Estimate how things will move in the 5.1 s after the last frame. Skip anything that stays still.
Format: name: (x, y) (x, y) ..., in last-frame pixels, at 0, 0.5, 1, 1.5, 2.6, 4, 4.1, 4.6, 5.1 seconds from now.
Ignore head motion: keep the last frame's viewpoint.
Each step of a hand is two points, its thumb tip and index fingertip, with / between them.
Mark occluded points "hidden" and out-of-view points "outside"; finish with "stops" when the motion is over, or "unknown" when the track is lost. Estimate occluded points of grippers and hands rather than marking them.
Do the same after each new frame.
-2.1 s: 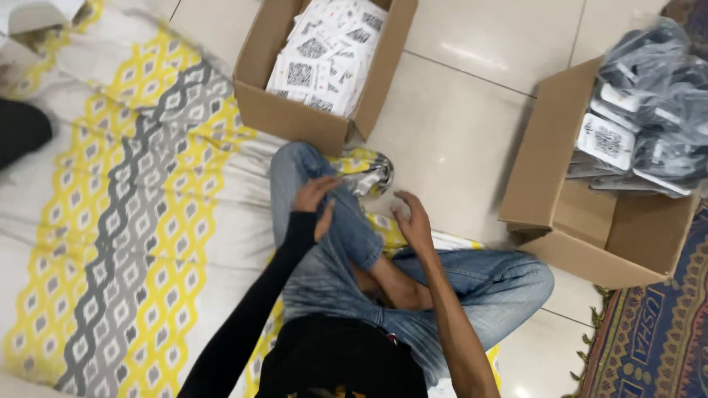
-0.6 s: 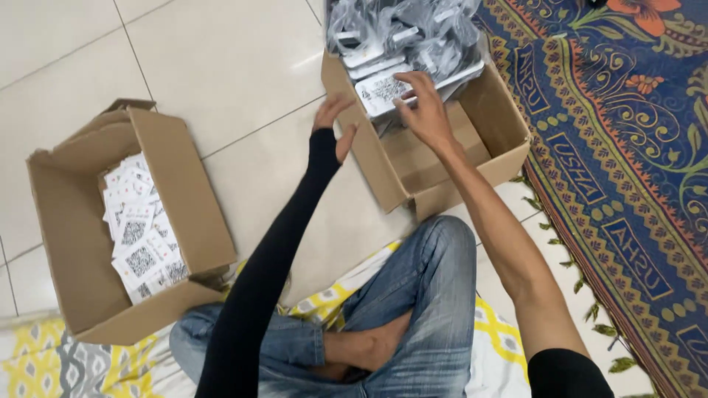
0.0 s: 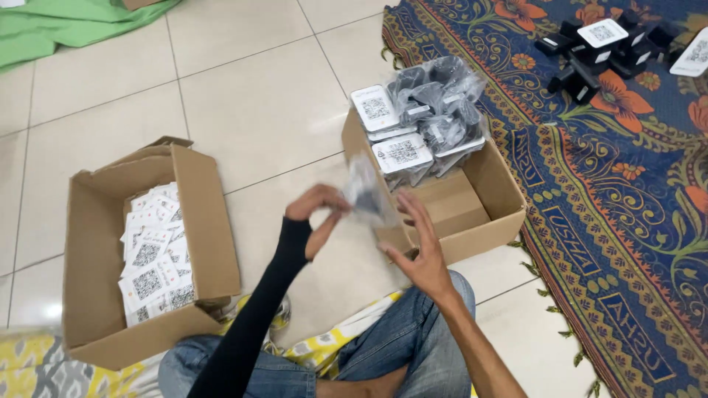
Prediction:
plastic-wrapped QR speaker device: (366, 195) outside outside (326, 389) (363, 260) stops
small white product box: hidden hidden hidden outside outside (299, 282) (300, 284) (286, 305) (286, 298)
left hand: (339, 212)/(343, 206) outside outside (317, 397)/(306, 361) outside (297, 303)/(283, 296) (296, 308)/(282, 300) (310, 347)/(311, 312) (281, 267)/(273, 252)
right hand: (382, 246)/(399, 198) outside/(310, 393) outside outside/(331, 371) outside (341, 289)/(342, 272) (334, 296)/(338, 279) (341, 333)/(347, 316) (312, 326)/(301, 298)

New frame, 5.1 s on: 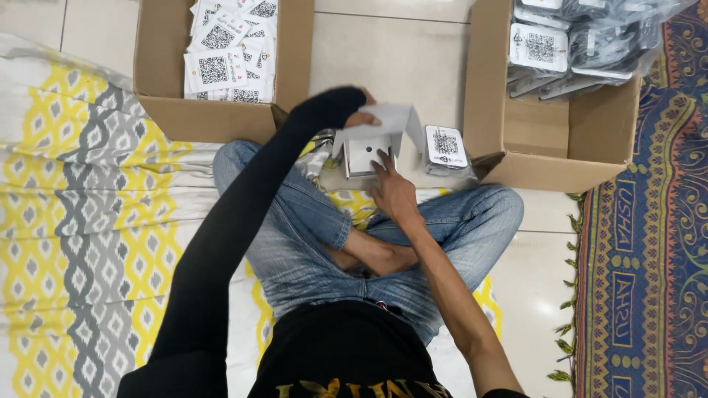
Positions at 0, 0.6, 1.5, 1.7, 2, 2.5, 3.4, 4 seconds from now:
plastic-wrapped QR speaker device: (446, 147) (446, 147) (446, 147) (446, 147) (446, 147) (446, 147) (438, 154) (372, 137)
left hand: (376, 122)/(369, 105) (362, 174)/(371, 144) (366, 156)/(374, 138) (364, 159)/(373, 142) (363, 155)/(369, 144) (360, 164)/(375, 148) (432, 184)/(425, 139) (367, 166)/(366, 134)
right hand: (374, 191)/(374, 162) (382, 186)/(379, 169) (374, 193)/(366, 171) (372, 190)/(365, 166) (364, 188)/(367, 163) (383, 157)/(382, 110) (442, 163)/(450, 149) (376, 169)/(377, 146)

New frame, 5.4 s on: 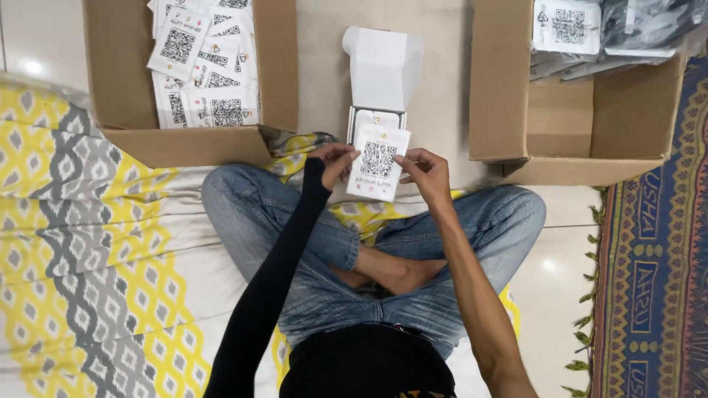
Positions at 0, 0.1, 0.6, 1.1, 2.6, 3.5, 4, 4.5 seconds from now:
small white product box: (376, 115) (376, 115) (373, 127) (383, 145) (378, 145) hidden hidden hidden
white QR code card: (377, 161) (375, 147) (371, 159) (371, 159) hidden hidden hidden hidden
small white product box: hidden hidden hidden hidden hidden outside (79, 290) (213, 358)
left hand: (355, 157)/(355, 153) (355, 137)/(353, 136) (354, 100)/(334, 72) (367, 154)/(361, 105) (362, 197)/(364, 188) (256, 222)/(241, 195) (71, 265)/(28, 273) (252, 343)/(234, 327)
right hand: (398, 158)/(399, 159) (395, 145)/(398, 147) (395, 112)/(417, 82) (407, 153)/(404, 114) (390, 205)/(386, 189) (277, 202)/(264, 183) (219, 286)/(208, 276) (235, 325)/(222, 294)

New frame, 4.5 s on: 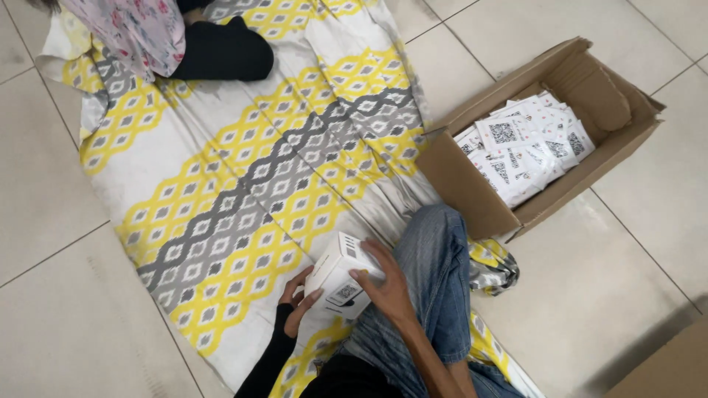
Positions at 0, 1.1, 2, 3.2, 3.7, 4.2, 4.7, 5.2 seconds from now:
small white product box: (344, 276) (555, 330) (545, 319) (540, 288) (530, 286) (527, 285) (535, 291) (498, 313)
left hand: (316, 294)/(309, 270) (497, 318)/(552, 331) (541, 302)/(537, 290) (511, 290)/(535, 287) (512, 282)/(538, 285) (515, 285)/(530, 285) (521, 293)/(544, 290) (519, 324)/(544, 314)
right hand: (353, 273)/(363, 246) (509, 351)/(510, 338) (513, 333)/(539, 316) (504, 324)/(530, 305) (508, 321)/(517, 309) (499, 314)/(516, 292) (542, 315)/(586, 291) (558, 341)/(587, 332)

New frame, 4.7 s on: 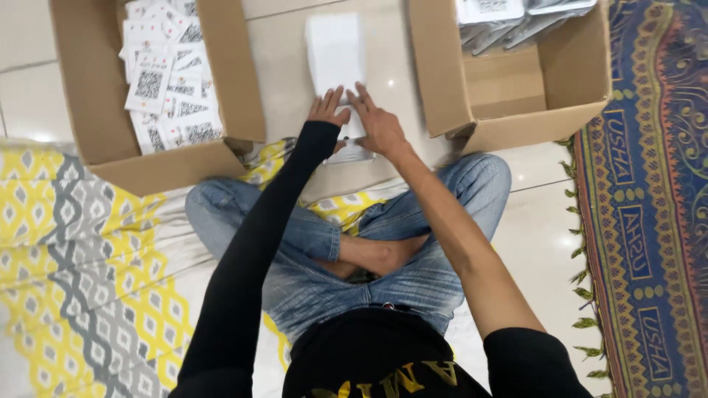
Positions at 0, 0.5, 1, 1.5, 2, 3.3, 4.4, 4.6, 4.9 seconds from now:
plastic-wrapped QR speaker device: (489, 9) (489, 9) (506, 11) (405, 257) (381, 301) (297, 155) hidden hidden hidden
small white product box: (347, 127) (349, 177) (350, 166) (350, 166) (350, 166) (350, 166) (350, 166) (340, 152) (335, 147)
white QR code card: (148, 84) (148, 84) (148, 84) (148, 84) (148, 84) hidden (354, 174) stops
left hand: (342, 143)/(345, 121) (356, 173)/(356, 143) (446, 132)/(452, 112) (395, 239)/(401, 213) (372, 299)/(373, 281) (155, 84)/(134, 59) (334, 179)/(325, 181) (320, 151)/(297, 132) (315, 150)/(303, 115)
right hand: (360, 142)/(349, 91) (371, 157)/(371, 126) (509, 32)/(514, 22) (427, 250)/(421, 245) (402, 289)/(399, 270) (188, 124)/(181, 112) (358, 176)/(369, 177) (351, 144)/(373, 116) (346, 136)/(358, 100)

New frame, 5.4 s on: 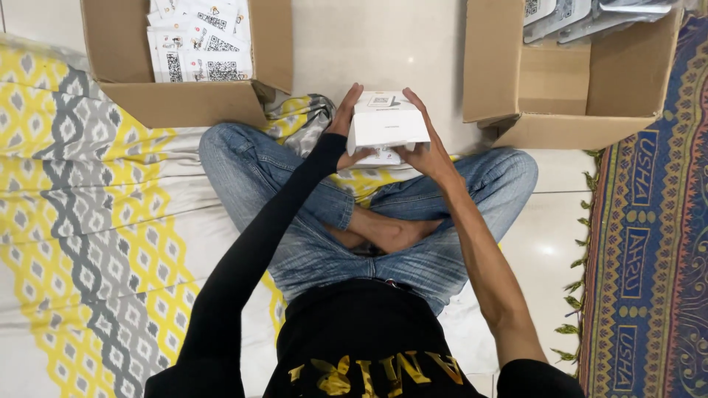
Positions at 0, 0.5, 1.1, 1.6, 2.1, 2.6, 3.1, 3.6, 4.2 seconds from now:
small white product box: (385, 125) (376, 125) (377, 121) (378, 111) hidden hidden hidden hidden hidden
left hand: (370, 142)/(360, 92) (333, 149)/(363, 129) (362, 153)/(353, 123) (359, 148)/(345, 128) (369, 122)/(367, 80) (253, 192)/(242, 164) (219, 256)/(221, 251) (346, 203)/(338, 211) (413, 192)/(399, 202)
right hand: (408, 144)/(405, 98) (435, 145)/(405, 120) (398, 161)/(406, 133) (403, 152)/(413, 149) (371, 124)/(370, 91) (298, 161)/(290, 141) (212, 253)/(197, 248) (445, 175)/(440, 160) outside

